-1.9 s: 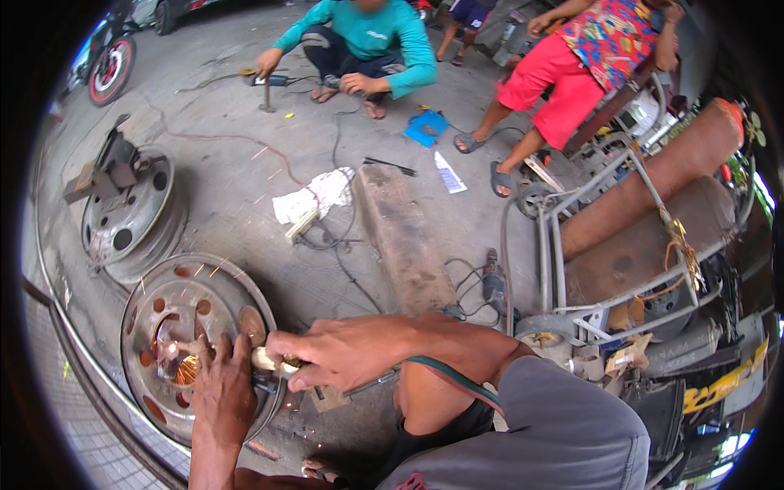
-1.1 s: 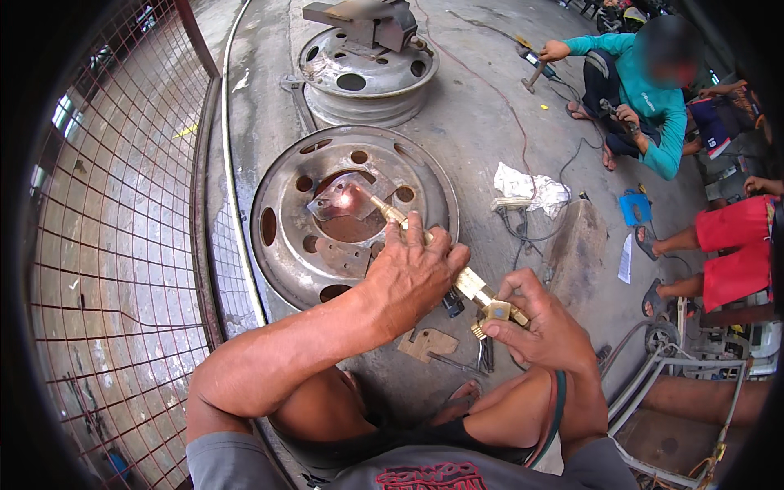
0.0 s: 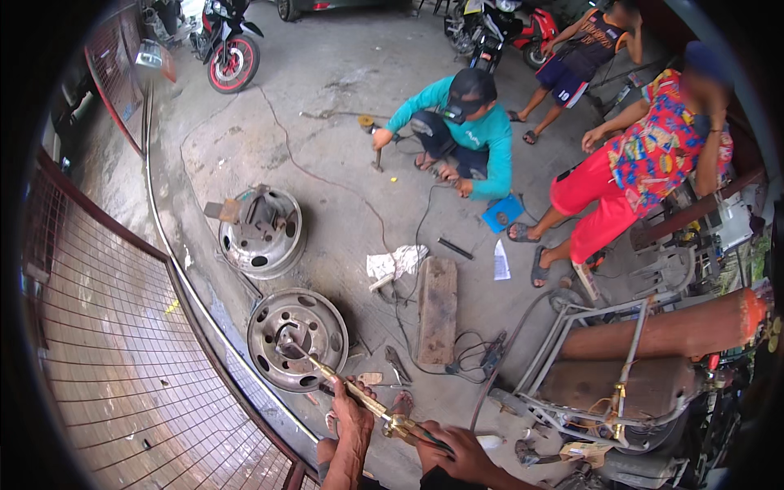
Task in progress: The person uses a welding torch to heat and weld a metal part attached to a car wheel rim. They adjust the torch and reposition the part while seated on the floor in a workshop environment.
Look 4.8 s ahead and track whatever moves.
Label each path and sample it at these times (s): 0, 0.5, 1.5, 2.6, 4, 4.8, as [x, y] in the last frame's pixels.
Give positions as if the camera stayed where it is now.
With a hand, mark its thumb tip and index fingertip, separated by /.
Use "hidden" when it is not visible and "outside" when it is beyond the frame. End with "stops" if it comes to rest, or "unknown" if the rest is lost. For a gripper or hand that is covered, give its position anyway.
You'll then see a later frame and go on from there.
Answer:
brass gas torch with hoses: [355, 391] [315, 393] [351, 445] [392, 410] [356, 433] [358, 459]
black lighter: [327, 390] [322, 400] [302, 440] [360, 409] [330, 447] [334, 470]
folded banknote: hidden hidden hidden hidden [605, 206] [626, 155]
left hand: [330, 374]/[351, 377] [279, 371]/[306, 369] [313, 418]/[340, 414] [386, 392]/[395, 388] [345, 428]/[362, 418] [339, 451]/[364, 440]
right hand: [432, 461]/[437, 428] [435, 475]/[444, 460] [466, 485]/[460, 484] [443, 462]/[440, 457] [607, 211]/[604, 208] [631, 156]/[627, 157]

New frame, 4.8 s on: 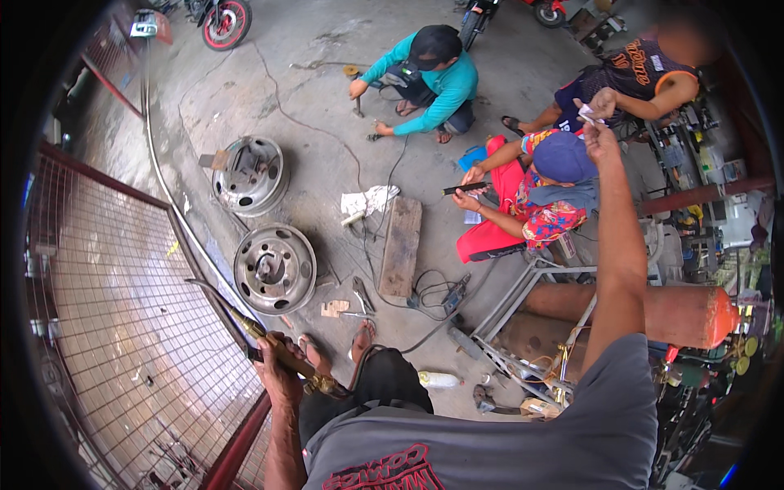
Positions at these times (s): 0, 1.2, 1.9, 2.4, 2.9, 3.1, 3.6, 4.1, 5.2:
brass gas torch with hoses: [272, 348] [324, 283] [304, 274] [289, 287] [279, 299] [281, 297] [273, 286] [291, 286] [292, 281]
black lighter: [255, 354] [311, 288] [289, 277] [236, 273] [242, 291] [245, 299] [253, 321] [298, 295] [291, 276]
left hand: [257, 338]/[281, 336] [315, 282]/[329, 289] [290, 282]/[284, 281] [239, 279]/[238, 278] [237, 262]/[242, 263] [238, 262]/[241, 272] [266, 311]/[262, 316] [298, 292]/[288, 277] [292, 274]/[290, 275]
right hand: [593, 117]/[589, 118] [337, 326]/[338, 321] [315, 310]/[318, 301] [308, 319]/[308, 311] [300, 329]/[301, 323] [299, 328]/[300, 320] [287, 312]/[287, 302] [312, 308]/[314, 306] [309, 311]/[310, 301]

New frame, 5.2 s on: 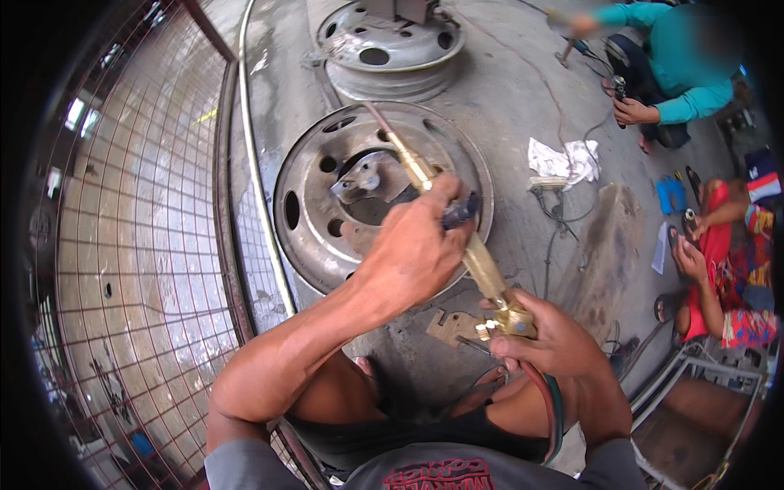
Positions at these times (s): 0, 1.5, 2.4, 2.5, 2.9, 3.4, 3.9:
brass gas torch with hoses: [459, 230] [405, 235] [514, 178] [503, 186] [467, 199] [456, 219] [449, 226]
black lighter: [459, 213] hidden [359, 225] [358, 250] [427, 252] [435, 232] [433, 232]
left hand: [474, 206]/[454, 211] [266, 104]/[270, 133] [420, 214]/[377, 247] [429, 207]/[410, 200] [477, 228]/[461, 173] [477, 219]/[449, 203] [475, 223]/[446, 204]
right hand: [488, 346]/[482, 311] [460, 352]/[457, 329] [519, 297]/[503, 276] [514, 302]/[496, 282] [505, 321]/[488, 299] [479, 341]/[486, 298] [474, 341]/[484, 298]

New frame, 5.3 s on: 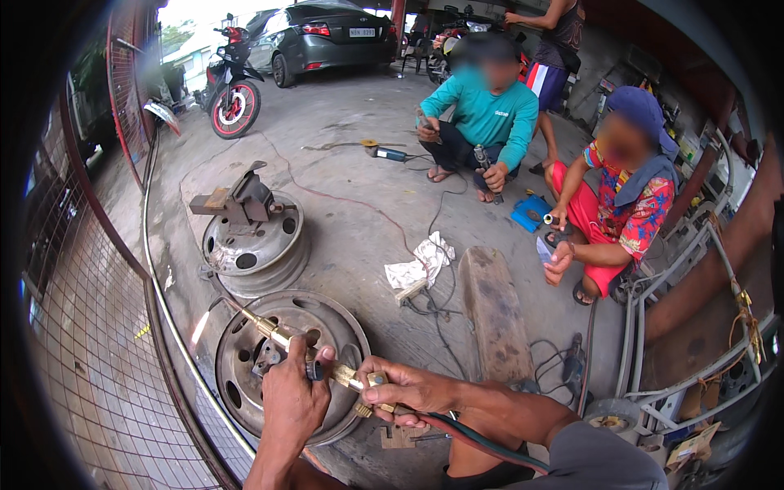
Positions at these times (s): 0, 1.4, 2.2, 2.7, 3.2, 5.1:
brass gas torch with hoses: [314, 358] [345, 360] [346, 371] stops
black lighter: [316, 370] [365, 353] [365, 359] [364, 359] [361, 362] [361, 370]
left hand: [328, 350]/[312, 343] [362, 367]/[341, 357] [364, 372]/[347, 369] stops
right hand: [364, 392]/[364, 391] [398, 392]/[403, 386] [393, 407]/[400, 397] [393, 411]/[398, 397] [391, 413]/[395, 399] [386, 417]/[392, 402]

